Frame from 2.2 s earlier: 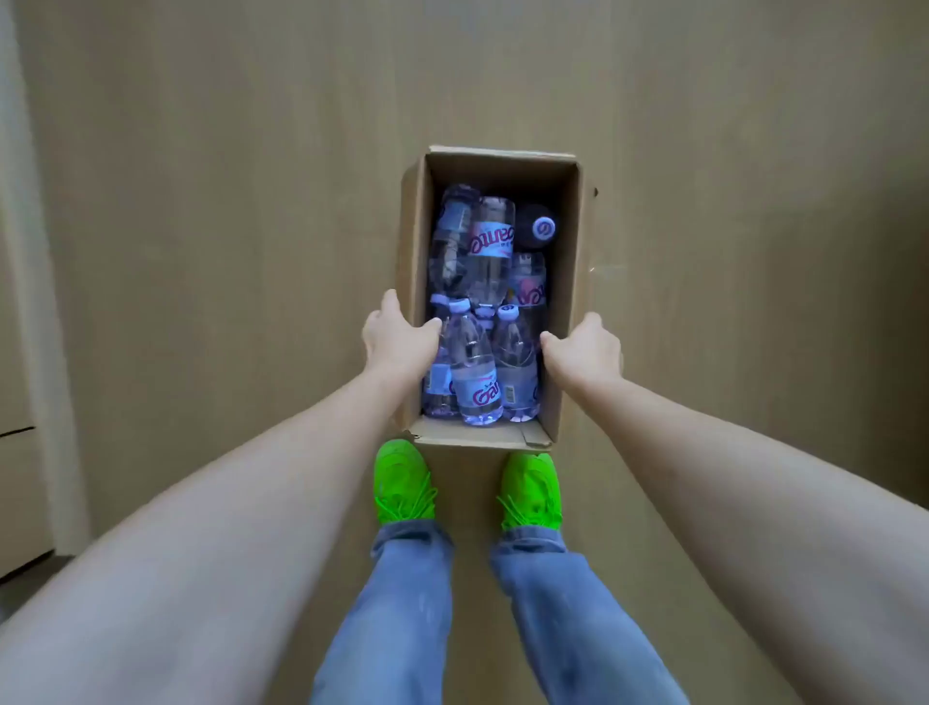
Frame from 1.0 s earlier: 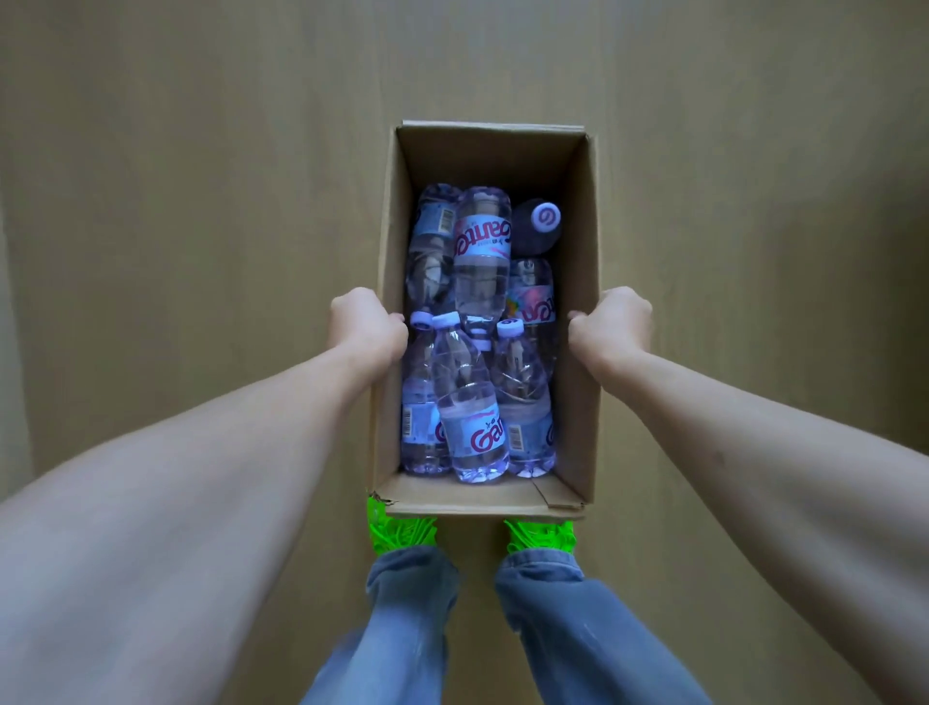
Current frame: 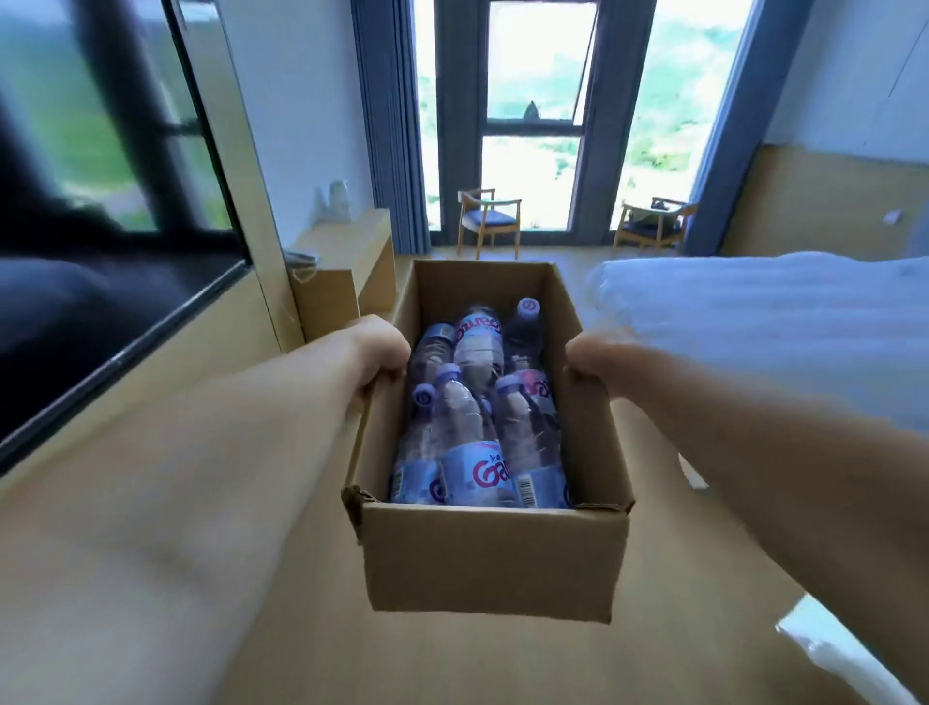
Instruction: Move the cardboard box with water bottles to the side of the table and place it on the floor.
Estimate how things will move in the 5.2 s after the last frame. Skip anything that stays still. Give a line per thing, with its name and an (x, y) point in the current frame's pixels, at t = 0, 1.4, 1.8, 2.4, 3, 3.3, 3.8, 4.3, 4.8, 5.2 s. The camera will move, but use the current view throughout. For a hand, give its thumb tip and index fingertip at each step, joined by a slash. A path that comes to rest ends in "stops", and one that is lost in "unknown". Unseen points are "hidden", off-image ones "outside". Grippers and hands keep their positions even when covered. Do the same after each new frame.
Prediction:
open cardboard box: (488, 436) (458, 225) (456, 206) (463, 187) (456, 181) (452, 175) (452, 175) (441, 182) (435, 217) (435, 240)
left hand: (390, 375)/(391, 379) (414, 190)/(412, 184) (425, 175)/(421, 175) (437, 165)/(433, 164) (437, 163)/(434, 162) (434, 158)/(430, 157) (433, 162)/(431, 161) (424, 174)/(422, 172) (417, 214)/(415, 215) (419, 241)/(419, 239)
right hand: (575, 370)/(572, 376) (502, 184)/(503, 182) (490, 179)/(492, 176) (487, 163)/(488, 159) (477, 163)/(478, 161) (471, 157)/(472, 155) (465, 158)/(465, 156) (450, 167)/(449, 165) (441, 203)/(441, 202) (436, 229)/(436, 228)

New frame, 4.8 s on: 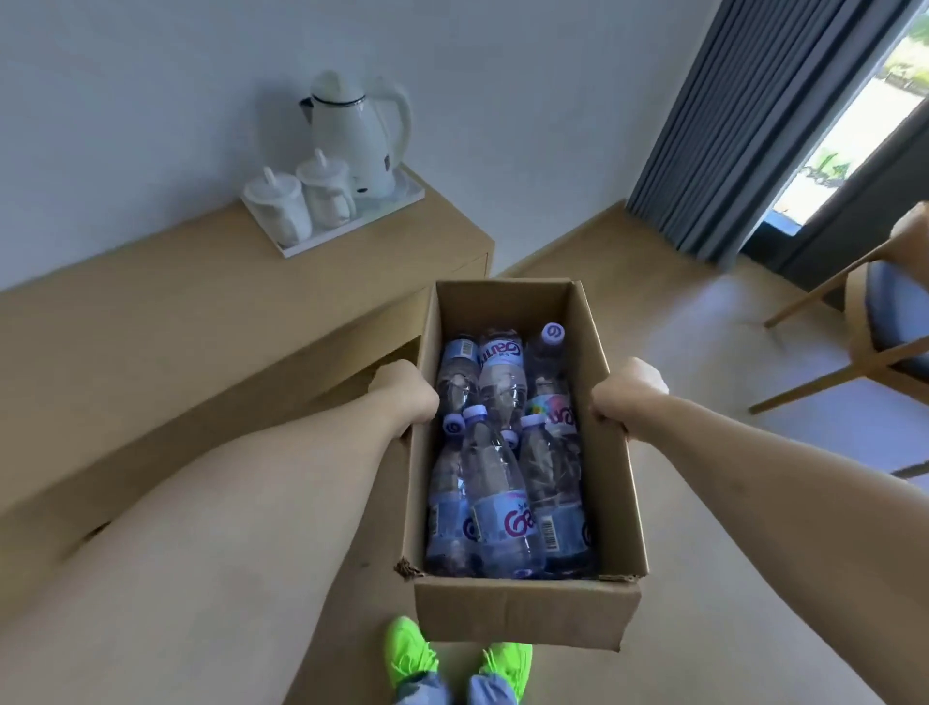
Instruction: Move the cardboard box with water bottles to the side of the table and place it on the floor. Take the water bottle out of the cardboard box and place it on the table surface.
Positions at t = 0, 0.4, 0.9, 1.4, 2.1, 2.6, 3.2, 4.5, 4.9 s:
open cardboard box: (518, 451) (478, 514) (454, 512) (438, 510) (433, 515) (428, 513) (436, 513) stops
clear water bottle with blue label: (501, 372) (501, 372) (501, 372) (501, 372) (501, 372) (501, 372) (501, 372) (430, 466) (429, 463)
clear water bottle with blue label: (498, 494) (498, 494) (498, 494) (498, 494) (498, 494) (498, 494) (498, 494) (443, 498) (442, 495)
left hand: (424, 412)/(417, 406) (374, 498)/(373, 496) (386, 537)/(384, 538) (391, 531)/(389, 533) (400, 535)/(397, 539) (414, 502)/(396, 496) (424, 500)/(421, 487) (404, 496)/(426, 481) (407, 490)/(427, 479)
right hand: (605, 409)/(605, 406) (524, 457)/(530, 456) (480, 467)/(485, 464) (462, 473)/(466, 470) (462, 478)/(468, 482) (454, 492)/(462, 487) (451, 530)/(466, 530) (436, 549)/(451, 529) (441, 546)/(451, 528)

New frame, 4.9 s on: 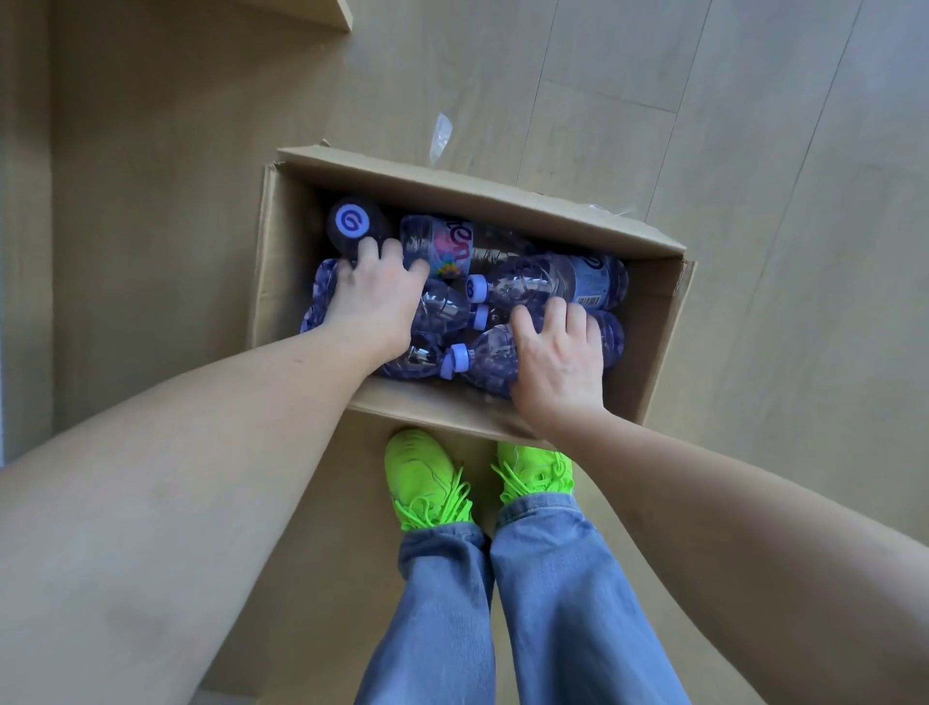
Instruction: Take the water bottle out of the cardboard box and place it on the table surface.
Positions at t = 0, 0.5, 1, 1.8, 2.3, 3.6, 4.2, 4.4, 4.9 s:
clear water bottle with blue label: (406, 302) (401, 315) (394, 230) hidden hidden hidden hidden hidden hidden
clear water bottle with blue label: (530, 350) (529, 359) (591, 335) hidden hidden hidden hidden hidden hidden
left hand: (388, 325)/(407, 271) (386, 352)/(409, 276) (386, 336)/(381, 130) unknown
right hand: (540, 371)/(534, 325) (532, 382)/(533, 327) (561, 400)/(623, 330) unknown

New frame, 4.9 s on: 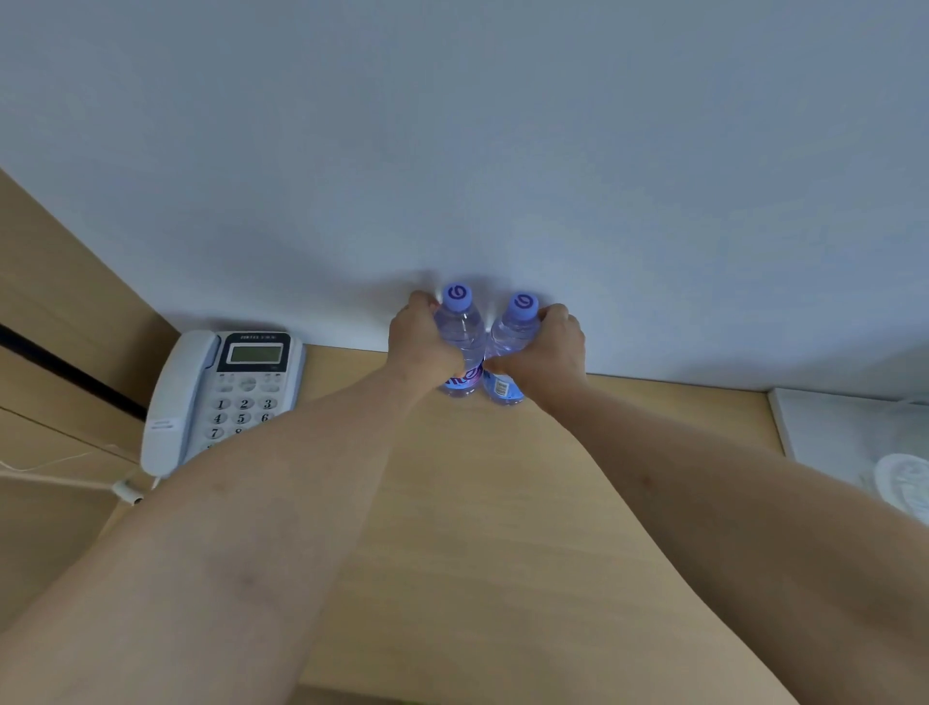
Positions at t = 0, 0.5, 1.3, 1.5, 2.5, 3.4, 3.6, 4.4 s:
clear water bottle with blue label: (511, 349) (508, 353) (545, 462) stops
left hand: (449, 350)/(436, 314) (449, 362)/(430, 305) (569, 456)/(558, 363) (711, 521)/(709, 414) outside outside outside outside
right hand: (484, 362)/(529, 328) (483, 369)/(535, 329) (622, 478)/(700, 428) (769, 562)/(861, 526) outside outside outside outside

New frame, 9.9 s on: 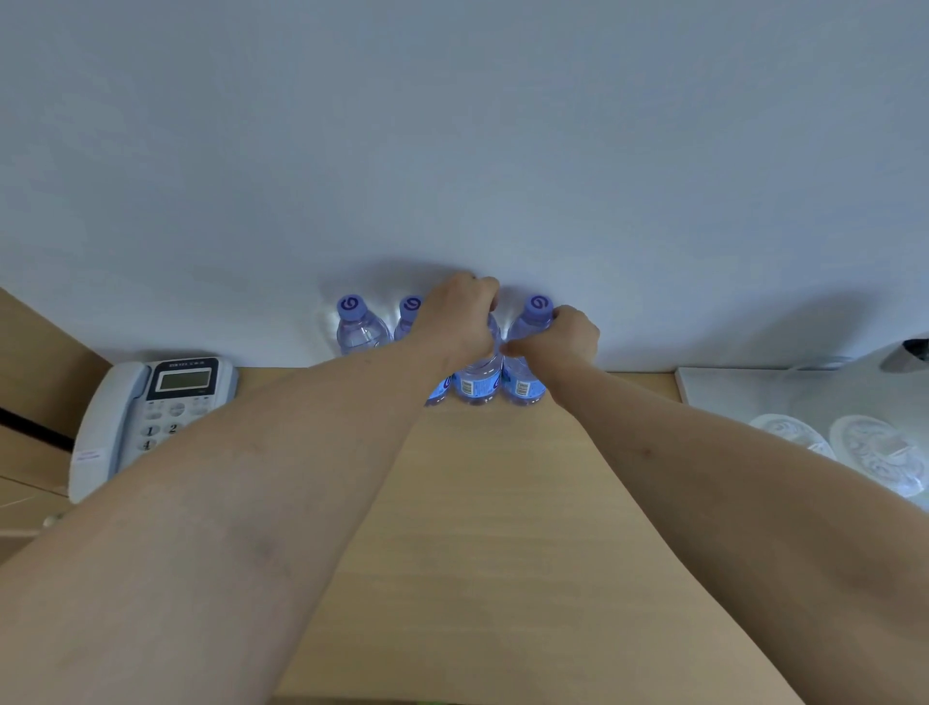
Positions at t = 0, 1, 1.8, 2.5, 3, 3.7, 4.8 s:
clear water bottle with blue label: (527, 352) (533, 377) (533, 377) hidden hidden hidden hidden
left hand: (475, 331)/(484, 309) (637, 341)/(679, 276) outside outside outside outside outside
right hand: (501, 346)/(539, 325) (680, 410)/(753, 351) outside outside outside outside outside

